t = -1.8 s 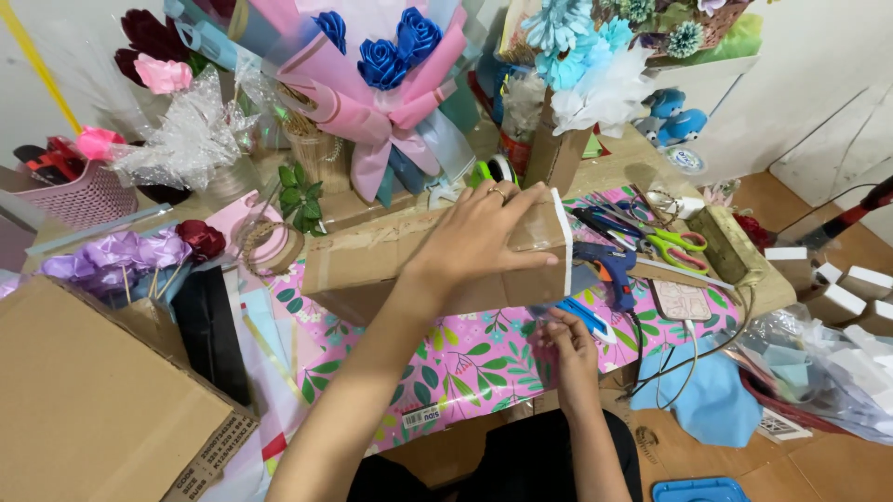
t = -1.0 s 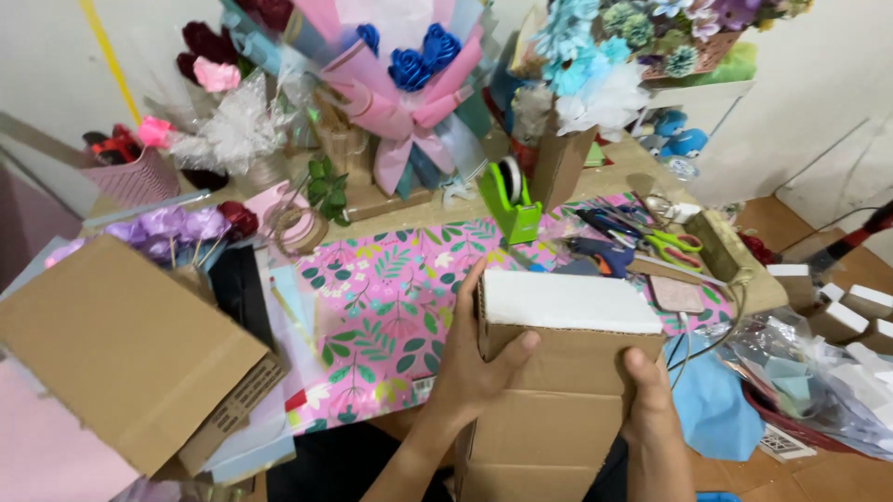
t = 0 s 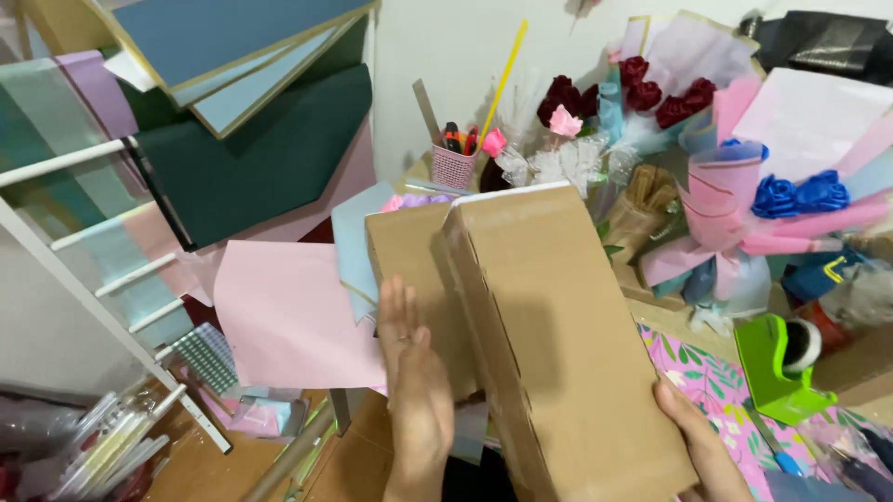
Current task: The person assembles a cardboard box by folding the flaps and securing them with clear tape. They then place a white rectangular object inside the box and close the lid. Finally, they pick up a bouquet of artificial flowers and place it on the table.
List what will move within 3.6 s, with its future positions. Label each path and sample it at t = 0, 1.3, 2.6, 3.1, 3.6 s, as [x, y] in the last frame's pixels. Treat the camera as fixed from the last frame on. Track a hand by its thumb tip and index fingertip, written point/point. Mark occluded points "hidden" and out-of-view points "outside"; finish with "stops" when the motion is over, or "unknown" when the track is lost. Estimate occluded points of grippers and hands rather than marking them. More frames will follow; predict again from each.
creased cardboard box with white foam top: [565, 342] [453, 272] [432, 268] stops
left hand: [422, 334]/[387, 284] [410, 350]/[390, 313] unknown
right hand: [618, 368]/[600, 342] [539, 275]/[519, 281] [622, 416]/[600, 398] outside outside

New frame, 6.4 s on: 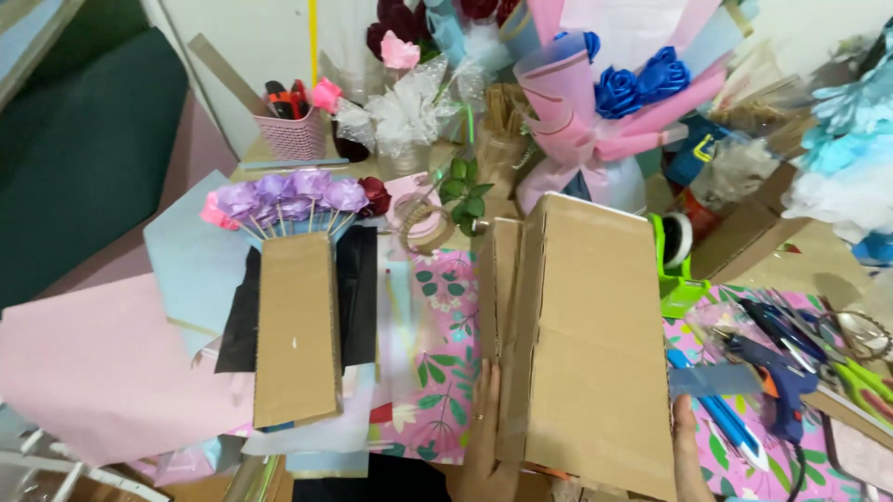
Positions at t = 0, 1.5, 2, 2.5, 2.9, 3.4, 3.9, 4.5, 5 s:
creased cardboard box with white foam top: [593, 342] [492, 187] [448, 154] [476, 83] [476, 83] [476, 83] [476, 83] [474, 95] [495, 86]
smooth cardboard box with white foam top: [500, 300] hidden hidden [387, 298] [505, 225] [488, 223] [488, 223] [450, 237] [453, 237]

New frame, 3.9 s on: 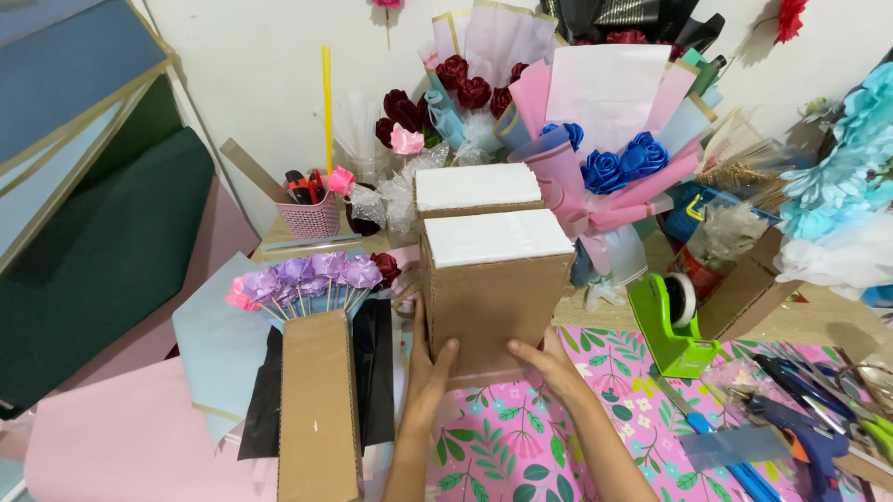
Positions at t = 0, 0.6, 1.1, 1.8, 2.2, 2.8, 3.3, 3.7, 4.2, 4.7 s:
creased cardboard box with white foam top: [477, 195] [474, 205] [485, 210] [485, 206] [483, 208] [488, 210] [467, 152] [378, 293] [281, 449] [309, 412]
smooth cardboard box with white foam top: [495, 296] [459, 309] [460, 312] [457, 308] [459, 312] [477, 313] [501, 270] [329, 303] [270, 365] [280, 344]
left hand: [454, 338]/[418, 296] [417, 336]/[415, 314] [376, 327]/[388, 290] [398, 313]/[404, 301] [390, 323]/[409, 312] [401, 323]/[418, 304] [385, 310]/[400, 283] [270, 258]/[257, 303] [251, 313]/[227, 340] [270, 293]/[253, 320]
right hand: [511, 343]/[514, 314] [477, 362]/[501, 318] [546, 335]/[527, 301] [540, 318]/[529, 294] [544, 320]/[532, 292] [548, 322]/[534, 303] [582, 319]/[549, 270] [376, 386]/[395, 313] outside/[318, 418] outside/[317, 405]

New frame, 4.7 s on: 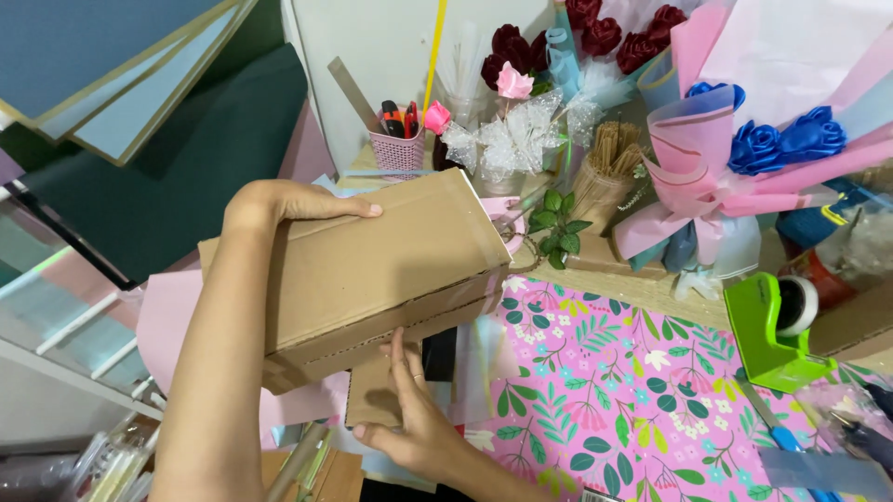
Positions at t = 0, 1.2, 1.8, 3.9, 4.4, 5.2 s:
creased cardboard box with white foam top: [398, 332] [365, 342] [363, 305] stops
smooth cardboard box with white foam top: [370, 265] [286, 270] [334, 254] stops
light blue flower arrangement in cardboard base: [854, 314] [854, 314] [854, 314] outside [638, 284] [652, 297]
left hand: [382, 211]/[352, 236] [507, 249]/[501, 221] [597, 467]/[607, 459] [831, 302]/[829, 278] [604, 337]/[603, 306] [604, 353]/[602, 304]
right hand: [355, 426]/[401, 328] [511, 410]/[506, 367] outside unknown

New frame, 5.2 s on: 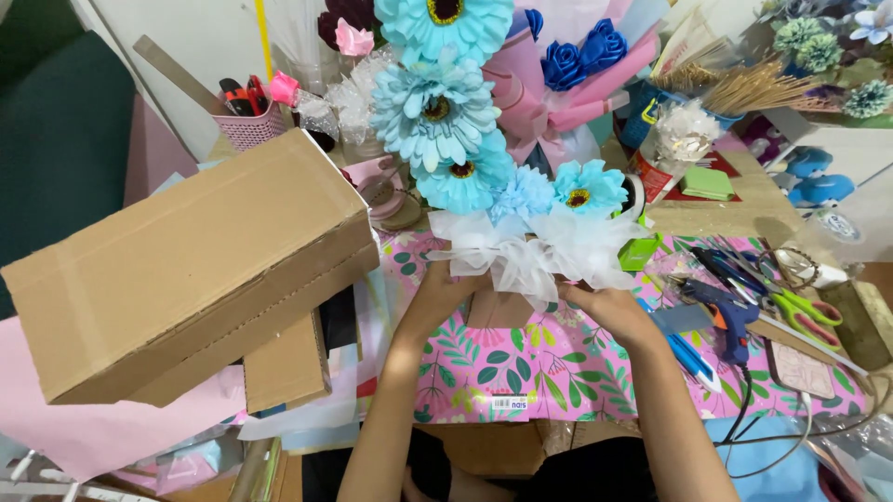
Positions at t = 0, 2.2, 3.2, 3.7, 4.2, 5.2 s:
gray-blue plastic strip: [679, 319] [640, 323] [718, 318] [687, 228] stops
left hand: [491, 279]/[482, 237] [510, 410]/[522, 395] [559, 370]/[566, 374] [555, 384]/[564, 387] unknown
right hand: [558, 295]/[567, 266] [659, 342]/[652, 336] [757, 319]/[752, 317] [759, 255]/[808, 248] [747, 367]/[751, 336] outside

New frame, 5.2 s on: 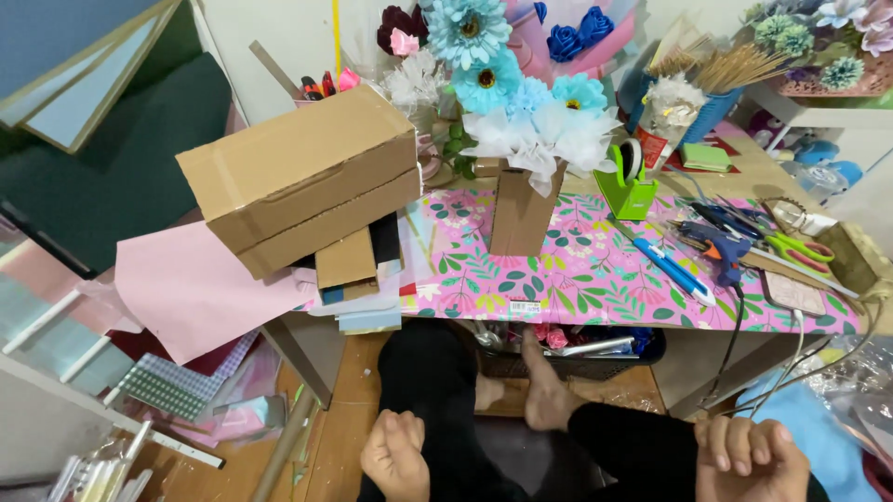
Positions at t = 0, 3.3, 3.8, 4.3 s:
light blue flower arrangement in cardboard base: [527, 132] [776, 72] [766, 73] [779, 76]
right hand: [772, 428]/[758, 459] [735, 150]/[762, 142] [738, 138]/[776, 130] [759, 139]/[774, 140]

